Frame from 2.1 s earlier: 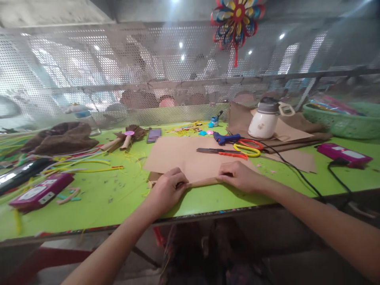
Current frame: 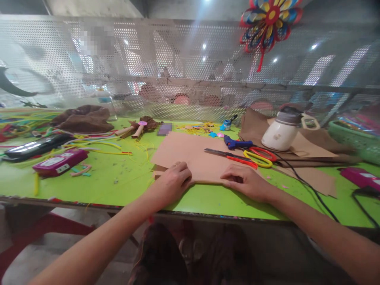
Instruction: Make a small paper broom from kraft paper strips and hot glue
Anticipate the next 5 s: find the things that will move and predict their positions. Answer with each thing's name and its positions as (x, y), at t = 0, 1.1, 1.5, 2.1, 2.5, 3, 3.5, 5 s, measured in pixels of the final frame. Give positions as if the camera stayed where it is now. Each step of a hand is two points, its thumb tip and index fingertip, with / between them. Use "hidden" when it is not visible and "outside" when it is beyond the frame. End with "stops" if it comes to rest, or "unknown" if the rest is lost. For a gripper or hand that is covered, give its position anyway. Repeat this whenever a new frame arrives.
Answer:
right hand: (224, 183)/(222, 182) (215, 182)/(215, 183) (215, 182)/(216, 183) (219, 182)/(217, 181) (219, 182)/(220, 184) (219, 185)/(213, 173) (225, 184)/(233, 185) (216, 177)/(218, 184)

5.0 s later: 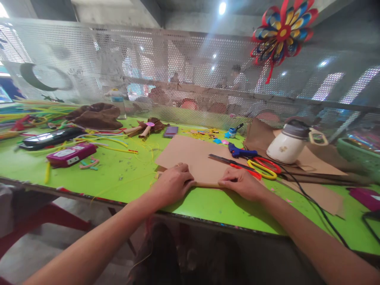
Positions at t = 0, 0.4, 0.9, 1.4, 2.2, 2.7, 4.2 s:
right hand: (219, 183)/(221, 190) (219, 183)/(222, 190) (219, 180)/(219, 184) (222, 182)/(220, 186) (211, 184)/(211, 186) (205, 183)/(202, 185) (225, 183)/(222, 181)

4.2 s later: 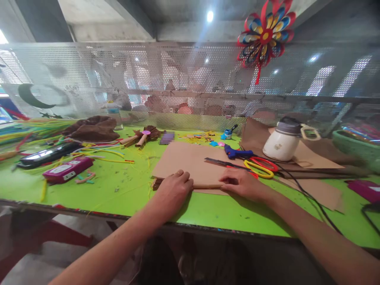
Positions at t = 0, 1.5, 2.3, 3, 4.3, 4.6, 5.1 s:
rolled kraft paper broom: (197, 186) (194, 185) (194, 184) (194, 182) (194, 179) stops
left hand: (191, 187)/(189, 189) (188, 182)/(189, 183) (189, 182)/(186, 187) (190, 182)/(186, 186) (193, 180)/(192, 179) (193, 178)/(192, 178) (189, 177)/(188, 183)
right hand: (221, 187)/(218, 184) (215, 186)/(211, 186) (217, 183)/(220, 188) (217, 185)/(217, 188) (212, 181)/(216, 185) stops

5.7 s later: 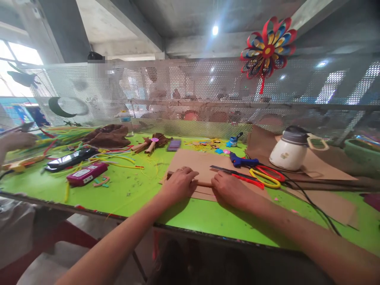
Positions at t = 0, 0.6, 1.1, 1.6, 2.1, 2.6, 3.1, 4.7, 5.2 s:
rolled kraft paper broom: (201, 182) (197, 178) (194, 161) (194, 171) (197, 174) (195, 168) (186, 161) (186, 167) (187, 167)
left hand: (196, 183)/(199, 177) (203, 181)/(206, 181) (209, 166)/(207, 166) (193, 165)/(196, 167) (197, 169)/(199, 171) (193, 163)/(194, 163) (184, 156)/(185, 157) (184, 162)/(184, 163) (186, 163)/(186, 163)
right hand: (216, 189)/(216, 190) (214, 191)/(211, 187) (218, 181)/(210, 171) (213, 179)/(212, 183) (207, 189)/(209, 197) (216, 175)/(215, 192) (212, 187)/(216, 199) (212, 194)/(220, 201) (213, 195)/(220, 205)

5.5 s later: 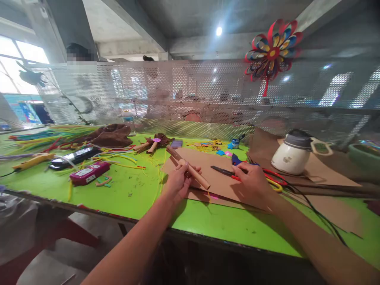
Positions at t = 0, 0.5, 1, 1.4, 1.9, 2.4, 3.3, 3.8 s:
rolled kraft paper broom: (189, 168) (169, 147) (192, 170) (195, 174) (198, 174) stops
blue hot glue gun: (239, 162) (239, 162) (239, 162) (236, 161) (227, 147) (225, 153) (222, 154) (222, 155)
red and yellow handled scissors: (272, 180) (270, 176) (257, 177) (271, 174) (262, 169) (251, 162) stops
left hand: (188, 163)/(188, 164) (173, 145)/(172, 147) (197, 161)/(195, 163) (197, 166)/(196, 167) (200, 167)/(199, 170) (201, 165)/(201, 168) stops
right hand: (232, 168)/(233, 176) (240, 178)/(235, 176) (244, 164)/(242, 164) (245, 167)/(241, 164) (234, 160)/(229, 165) (229, 164)/(228, 174) (227, 167)/(230, 177) (227, 168)/(229, 177)

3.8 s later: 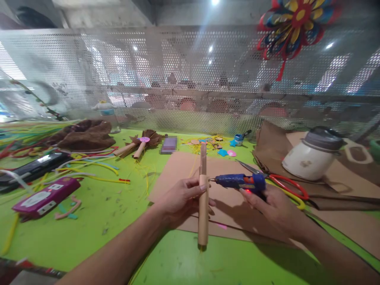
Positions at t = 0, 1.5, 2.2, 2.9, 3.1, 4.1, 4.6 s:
right hand: (243, 193)/(245, 203) (241, 194)/(229, 186) (240, 194)/(229, 187) (240, 191)/(230, 185) (240, 193)/(230, 186) (241, 196)/(231, 190) (241, 197)/(231, 191)

